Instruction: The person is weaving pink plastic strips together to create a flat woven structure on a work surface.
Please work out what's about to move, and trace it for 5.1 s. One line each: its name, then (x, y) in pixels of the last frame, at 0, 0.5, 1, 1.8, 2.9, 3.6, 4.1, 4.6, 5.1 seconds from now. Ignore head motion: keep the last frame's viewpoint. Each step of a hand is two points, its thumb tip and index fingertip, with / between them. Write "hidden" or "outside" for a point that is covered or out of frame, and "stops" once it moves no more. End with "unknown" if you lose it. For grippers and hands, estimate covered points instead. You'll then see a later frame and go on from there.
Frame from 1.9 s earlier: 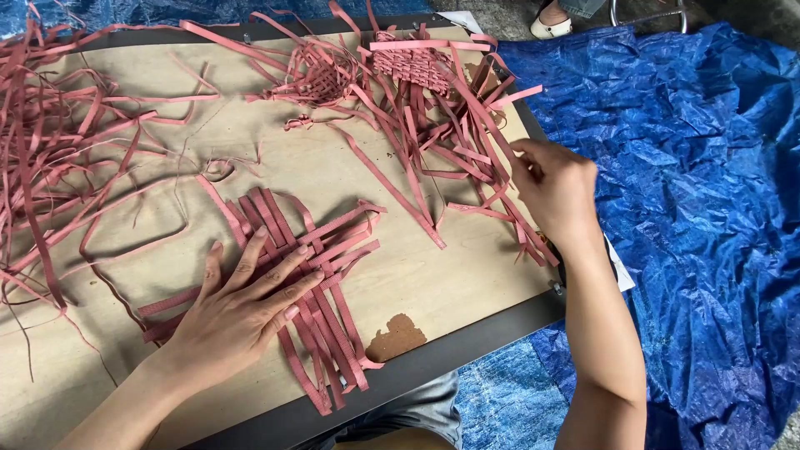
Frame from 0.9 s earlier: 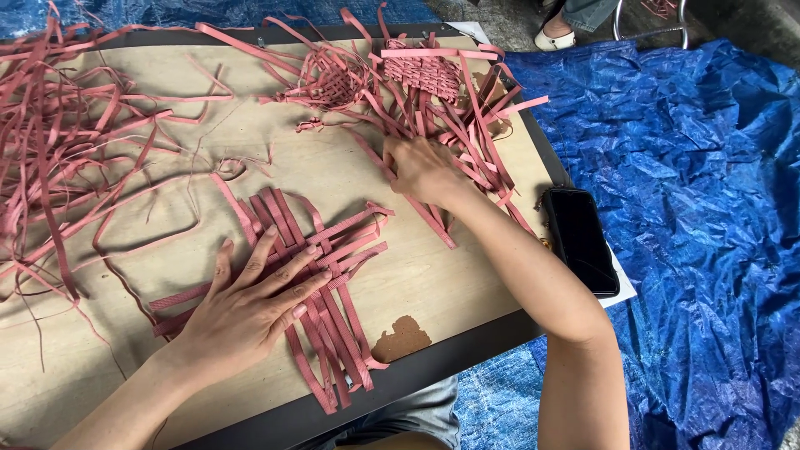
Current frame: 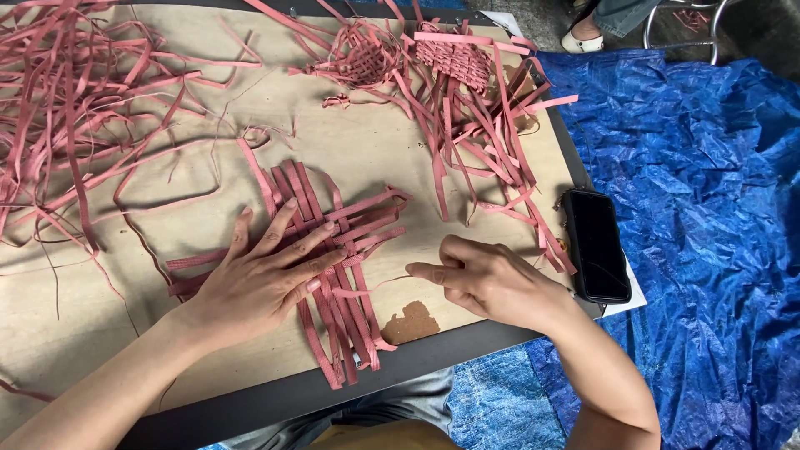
pink plastic strip: (431, 271) (457, 260) (465, 239) (473, 235) (441, 305) (415, 299) (391, 284) (384, 276) (383, 260)
left hand: (313, 287)/(342, 252) (313, 288)/(345, 256) (314, 287)/(344, 256) (315, 290)/(347, 259) (311, 291)/(346, 264) (311, 292)/(344, 267) (309, 292)/(325, 281) (309, 292)/(333, 272) (302, 293)/(333, 272)
right hand: (447, 281)/(415, 270) (431, 277)/(407, 262) (432, 260)/(414, 259) (430, 265)/(424, 266) (411, 303)/(402, 305) (389, 301)/(384, 298) (330, 330)/(339, 307) (357, 322)/(353, 325) (383, 392)/(357, 346)

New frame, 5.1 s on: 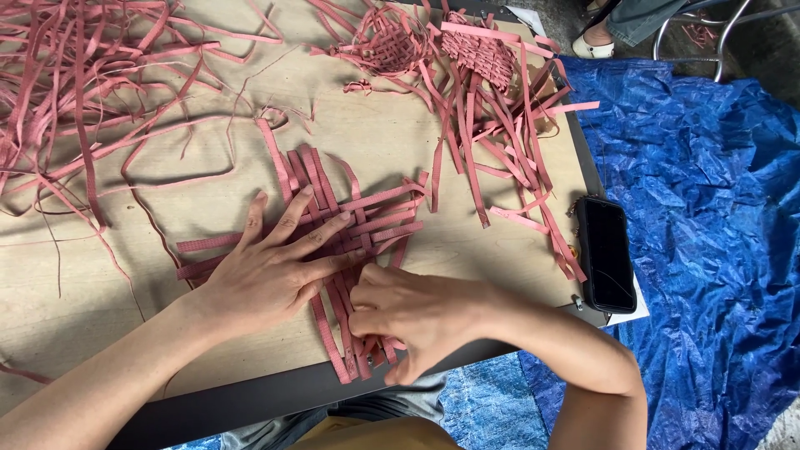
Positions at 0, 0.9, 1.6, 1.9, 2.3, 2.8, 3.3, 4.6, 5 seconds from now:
pink plastic strip: (400, 252) (404, 251) (404, 252) (397, 269) (394, 278) (388, 270) (384, 276) (375, 277) (374, 275)
left hand: (317, 281)/(349, 261) (323, 280)/(356, 260) (319, 282)/(353, 260) (328, 284)/(358, 254) (334, 285)/(356, 256) (324, 291)/(354, 254) (323, 286)/(358, 257) (338, 301)/(355, 254) (335, 294)/(355, 254)
right hand: (396, 386)/(371, 338) (374, 333)/(392, 328) (374, 330)/(372, 336) (356, 320)/(359, 328) (329, 301)/(327, 304) (325, 312)/(299, 306) (353, 345)/(333, 316) (342, 305)/(354, 290) (363, 371)/(355, 314)

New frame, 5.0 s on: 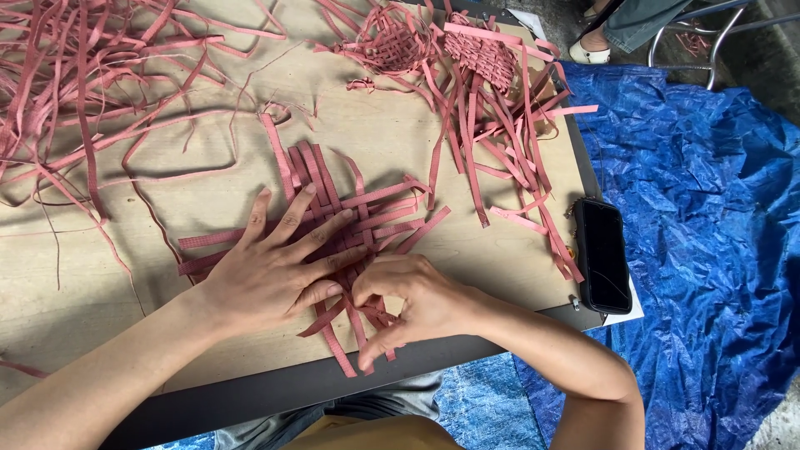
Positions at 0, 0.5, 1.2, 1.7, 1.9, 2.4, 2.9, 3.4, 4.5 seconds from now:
pink plastic strip: (379, 273) (382, 272) (376, 278) (374, 281) (361, 281) (349, 277) (338, 281) (329, 278) (328, 278)
left hand: (338, 291)/(358, 252) (337, 283)/(363, 245) (326, 278)/(352, 251) (321, 272)/(355, 250) (324, 275)/(353, 253) (326, 277)/(352, 254) (321, 307)/(294, 255) (297, 293)/(285, 282) (306, 298)/(285, 288)
right hand: (366, 368)/(360, 312) (375, 349)/(363, 318) (335, 283)/(333, 298) (421, 275)/(416, 269) (401, 273)/(401, 270) (379, 266)/(390, 262) (380, 269)/(367, 220) (371, 272)/(363, 222) (377, 270)/(347, 226)

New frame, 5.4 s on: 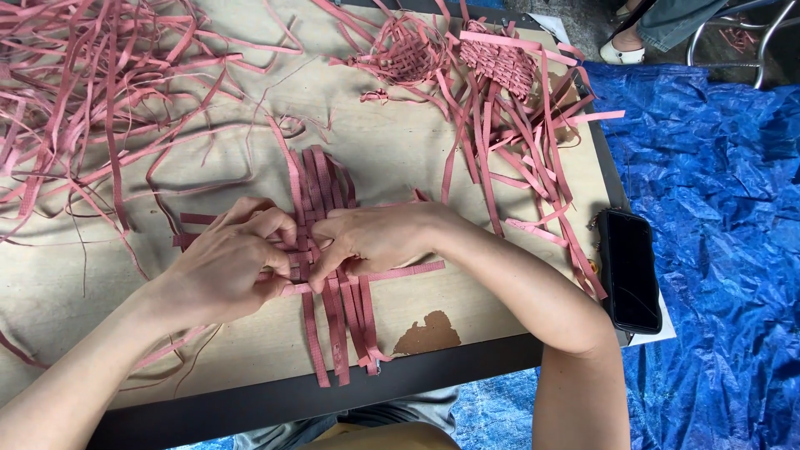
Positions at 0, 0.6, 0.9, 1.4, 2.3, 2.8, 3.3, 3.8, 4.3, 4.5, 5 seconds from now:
pink plastic strip: (318, 286) (328, 280) (331, 280) stops
left hand: (286, 289)/(282, 289) (300, 305)/(293, 260) (308, 297)/(289, 278) (303, 286)/(290, 274) (296, 284)/(287, 252) (301, 285)/(292, 260) (295, 285)/(285, 241) (296, 286)/(289, 240) (298, 288)/(286, 229) (299, 289)/(287, 236) (300, 289)/(299, 219)
right hand: (349, 274)/(317, 290) (380, 278)/(362, 251) (383, 277)/(380, 258) (376, 274)/(378, 256) (375, 272)/(373, 245) (376, 276)/(372, 252) (376, 276)/(366, 235) (378, 272)/(371, 237) (377, 272)/(369, 221) (379, 273)/(370, 228) (380, 271)/(363, 214)

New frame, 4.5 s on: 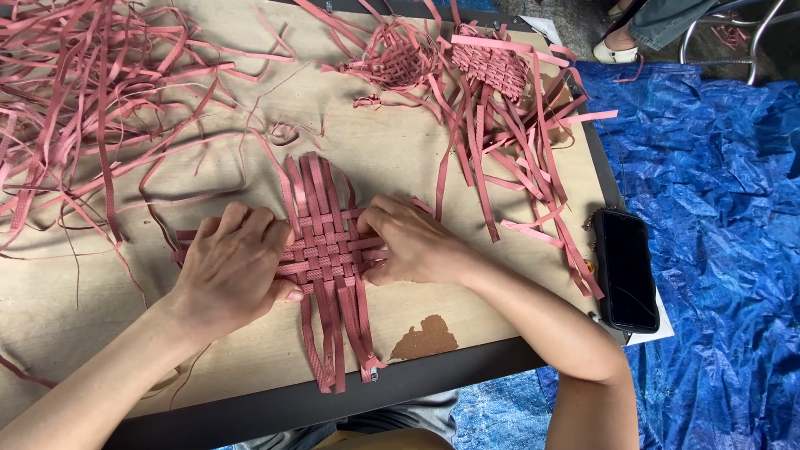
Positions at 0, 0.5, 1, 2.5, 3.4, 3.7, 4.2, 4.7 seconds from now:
left hand: (292, 298)/(280, 245) (294, 298)/(291, 227) (297, 291)/(304, 254) (306, 299)/(310, 237) (300, 301)/(298, 237) (302, 302)/(298, 260) (337, 300)/(329, 229) (347, 300)/(350, 241)
right hand: (373, 281)/(364, 235) (374, 279)/(355, 221) (375, 276)/(361, 240) (369, 287)/(354, 248) (364, 288)/(352, 246) (363, 286)/(349, 247) (366, 292)/(355, 253) (372, 290)/(354, 254)

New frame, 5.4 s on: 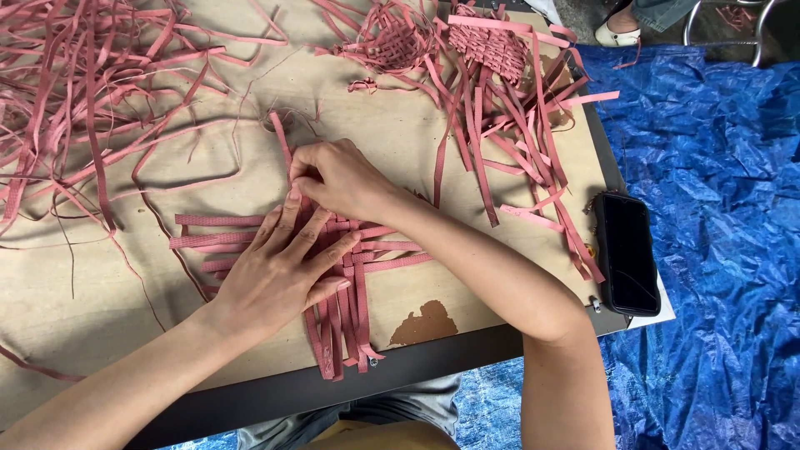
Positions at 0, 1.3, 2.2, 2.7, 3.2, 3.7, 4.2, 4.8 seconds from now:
left hand: (344, 279)/(356, 235) (349, 288)/(307, 206) (351, 284)/(324, 214) (337, 286)/(344, 226) (342, 285)/(354, 237) stops
right hand: (301, 178)/(296, 188) (356, 216)/(345, 211) (369, 272)/(354, 221) (362, 270)/(360, 226) (369, 210)/(354, 209) (361, 204)/(345, 188) (356, 198)/(339, 202) (348, 190)/(336, 195)

